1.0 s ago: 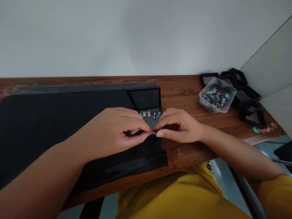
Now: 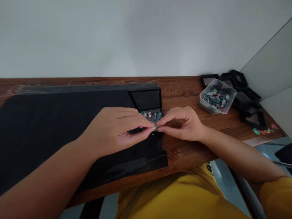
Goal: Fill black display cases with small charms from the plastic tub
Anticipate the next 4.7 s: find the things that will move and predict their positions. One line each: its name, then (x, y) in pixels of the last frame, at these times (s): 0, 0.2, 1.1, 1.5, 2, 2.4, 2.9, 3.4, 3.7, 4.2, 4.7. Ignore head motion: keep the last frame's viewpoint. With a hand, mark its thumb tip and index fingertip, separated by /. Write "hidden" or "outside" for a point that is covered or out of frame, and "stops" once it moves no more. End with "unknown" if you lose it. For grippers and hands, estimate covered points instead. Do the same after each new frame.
pale pink nail-shaped charm: (156, 127) (156, 124) (159, 126) (159, 125) (155, 126) (158, 122) (158, 122) (149, 121) (152, 126) (152, 125) (149, 123)
left hand: (153, 125)/(152, 128) (154, 125)/(154, 125) (152, 122)/(156, 128) (152, 122)/(154, 127) (153, 119)/(154, 122) (160, 123)/(157, 124) (160, 126)/(162, 121) (151, 124)/(154, 118) (154, 128)/(153, 125) (156, 128)/(155, 124) (152, 125)/(154, 121)
right hand: (158, 130)/(156, 129) (159, 127)/(157, 126) (161, 126)/(162, 128) (161, 125)/(158, 125) (156, 130)/(157, 129) (158, 125)/(160, 128) (156, 133)/(160, 132) (165, 112)/(162, 109) (164, 112)/(162, 107) (169, 108)/(167, 102) (168, 102)/(166, 103)

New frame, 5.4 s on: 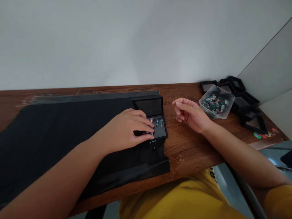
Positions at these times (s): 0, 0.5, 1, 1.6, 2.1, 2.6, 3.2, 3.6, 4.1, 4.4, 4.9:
green nail-shaped charm: hidden hidden hidden hidden (163, 122) (163, 126) (163, 132) (163, 131) (162, 134) (156, 128) (156, 131)
left hand: (154, 133)/(153, 134) (149, 121)/(147, 124) (150, 120)/(147, 126) (151, 120)/(149, 125) (140, 109)/(140, 97) (144, 118)/(144, 119) (160, 131)/(164, 130) (161, 136)/(167, 127) (162, 137)/(165, 131) (156, 130)/(158, 125) (160, 132)/(159, 128)
right hand: (175, 103)/(173, 105) (209, 89)/(210, 92) (205, 106)/(202, 105) (207, 102)/(207, 103) (167, 122)/(166, 125) (170, 130)/(162, 132) (169, 137)/(161, 142) (169, 135)/(161, 142) (164, 139)/(162, 142) (179, 119)/(181, 115) (203, 98)/(199, 101)

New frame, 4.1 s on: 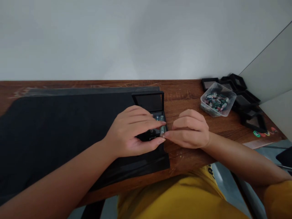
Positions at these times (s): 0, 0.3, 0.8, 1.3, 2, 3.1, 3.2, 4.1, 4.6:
green nail-shaped charm: (163, 130) (156, 125) (156, 128) (156, 127) (156, 126) (157, 129) stops
slim pink nail-shaped charm: hidden hidden hidden hidden hidden hidden hidden (190, 95) (169, 117)
left hand: (162, 133)/(165, 127) (156, 126)/(158, 121) (160, 129)/(158, 124) (159, 129)/(158, 124) (156, 127)/(154, 127) (159, 134)/(159, 127) (159, 135)/(160, 128) (153, 119)/(158, 112) (156, 122)/(162, 110)
right hand: (165, 135)/(162, 138) (180, 115)/(183, 111) (206, 94)/(202, 97) (208, 92)/(206, 91) (209, 97)/(207, 91) (206, 101)/(203, 90) (206, 101)/(203, 90) (195, 94)/(190, 93) (172, 118)/(174, 120)

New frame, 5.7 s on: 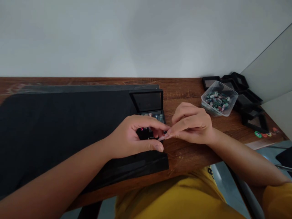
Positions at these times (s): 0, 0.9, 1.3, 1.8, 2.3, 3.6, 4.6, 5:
slim pink nail-shaped charm: (162, 137) (162, 133) (160, 125) (162, 128) (162, 127) (161, 128) (158, 127) (158, 126)
left hand: (169, 149)/(171, 133) (171, 146)/(162, 131) (167, 132)/(160, 123) (169, 132)/(161, 125) (168, 132)/(160, 126) (159, 128)/(158, 125) (159, 128)/(157, 125) (159, 127)/(157, 122)
right hand: (169, 138)/(169, 137) (163, 136)/(162, 125) (166, 128)/(162, 116) (173, 123)/(164, 116) (172, 124)/(164, 118) (163, 128)/(161, 128) (161, 130)/(160, 130) (161, 129)/(159, 127)

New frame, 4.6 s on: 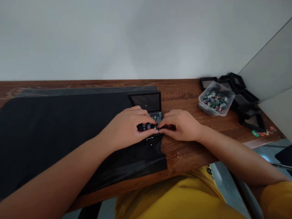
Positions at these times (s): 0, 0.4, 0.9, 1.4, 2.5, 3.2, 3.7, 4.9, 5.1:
left hand: (157, 129)/(155, 126) (157, 128)/(156, 123) (157, 128)/(156, 121) (158, 126)/(155, 121) (132, 101)/(122, 114) (128, 98)/(118, 111) (131, 98)/(123, 110) (134, 99)/(127, 111) (135, 100)/(127, 111)
right hand: (159, 131)/(159, 130) (159, 130)/(158, 127) (159, 130)/(157, 127) (159, 128)/(157, 125) (158, 126)/(158, 119) (157, 125)/(159, 114) (163, 117)/(159, 114) (160, 119)/(160, 115) (161, 119)/(161, 116)

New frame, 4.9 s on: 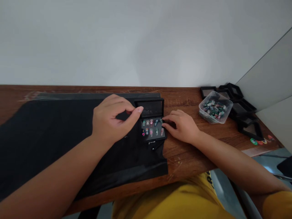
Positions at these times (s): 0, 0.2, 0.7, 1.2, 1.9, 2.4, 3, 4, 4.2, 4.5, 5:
black hinged display case: (152, 120) (152, 120) (152, 120) (152, 120) (152, 120) (152, 120) (152, 120) (156, 129) (158, 129) stops
left hand: (140, 105)/(133, 116) (141, 106)/(133, 116) (140, 106)/(133, 116) (139, 106)/(132, 116) (140, 106)/(133, 116) (135, 104)/(132, 100) (143, 107)/(142, 98) (147, 115)/(148, 114) (149, 118)/(149, 118) (150, 122)/(153, 122) (154, 131)/(157, 115)
right hand: (162, 124)/(162, 121) (163, 124)/(163, 121) (162, 133)/(165, 128) (161, 127)/(165, 126) (159, 135)/(161, 127) (161, 133)/(161, 124) (162, 126)/(164, 117) (168, 118)/(172, 116) (168, 122)/(167, 120) (170, 122)/(168, 122) (168, 135)/(170, 131)

